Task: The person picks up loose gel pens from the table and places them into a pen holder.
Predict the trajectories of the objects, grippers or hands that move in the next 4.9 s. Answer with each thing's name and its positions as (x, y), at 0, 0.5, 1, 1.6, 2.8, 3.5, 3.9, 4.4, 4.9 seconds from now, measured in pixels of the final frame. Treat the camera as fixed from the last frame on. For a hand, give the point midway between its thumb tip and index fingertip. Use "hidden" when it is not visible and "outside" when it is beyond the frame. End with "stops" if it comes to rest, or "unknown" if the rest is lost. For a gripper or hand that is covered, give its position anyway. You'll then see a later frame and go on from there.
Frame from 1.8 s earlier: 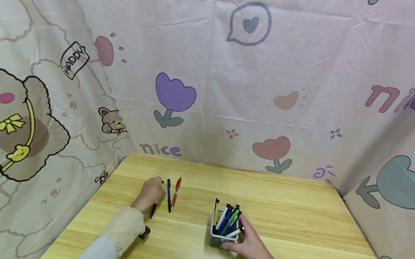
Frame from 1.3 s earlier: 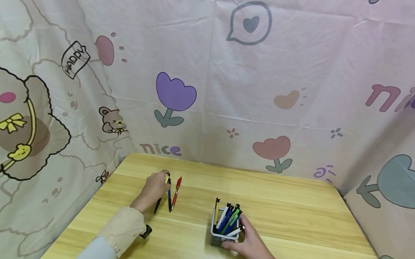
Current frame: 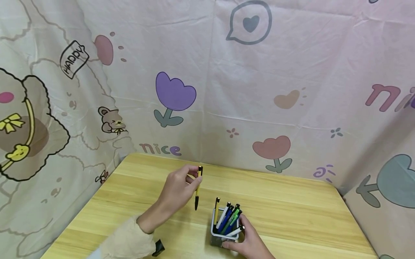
yellow gel pen with black grip: (198, 188) (211, 196) (219, 212) (222, 219) stops
left hand: (196, 177) (208, 187) (220, 205) (224, 215) (215, 200) (179, 178) (167, 186) (162, 190) (162, 189)

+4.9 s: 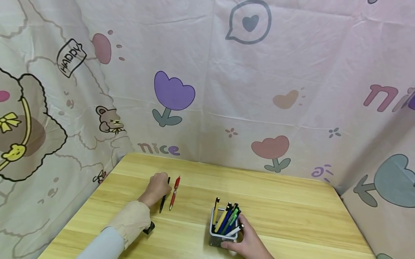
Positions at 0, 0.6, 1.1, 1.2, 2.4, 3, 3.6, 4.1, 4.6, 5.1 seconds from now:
blue gel pen with black grip: (165, 196) (164, 193) (182, 190) (187, 190) (222, 209) (224, 221) stops
left hand: (160, 189) (163, 187) (184, 179) (188, 180) (221, 203) (226, 216) (226, 219) (225, 223) (223, 213) (203, 184)

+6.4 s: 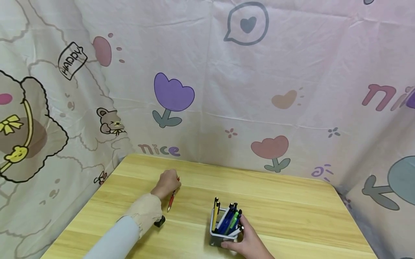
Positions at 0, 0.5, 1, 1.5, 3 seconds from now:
red gel pen: (173, 194) (168, 193) (174, 191) (193, 185) (220, 219)
left hand: (170, 186) (169, 186) (181, 179) (198, 173) (225, 218)

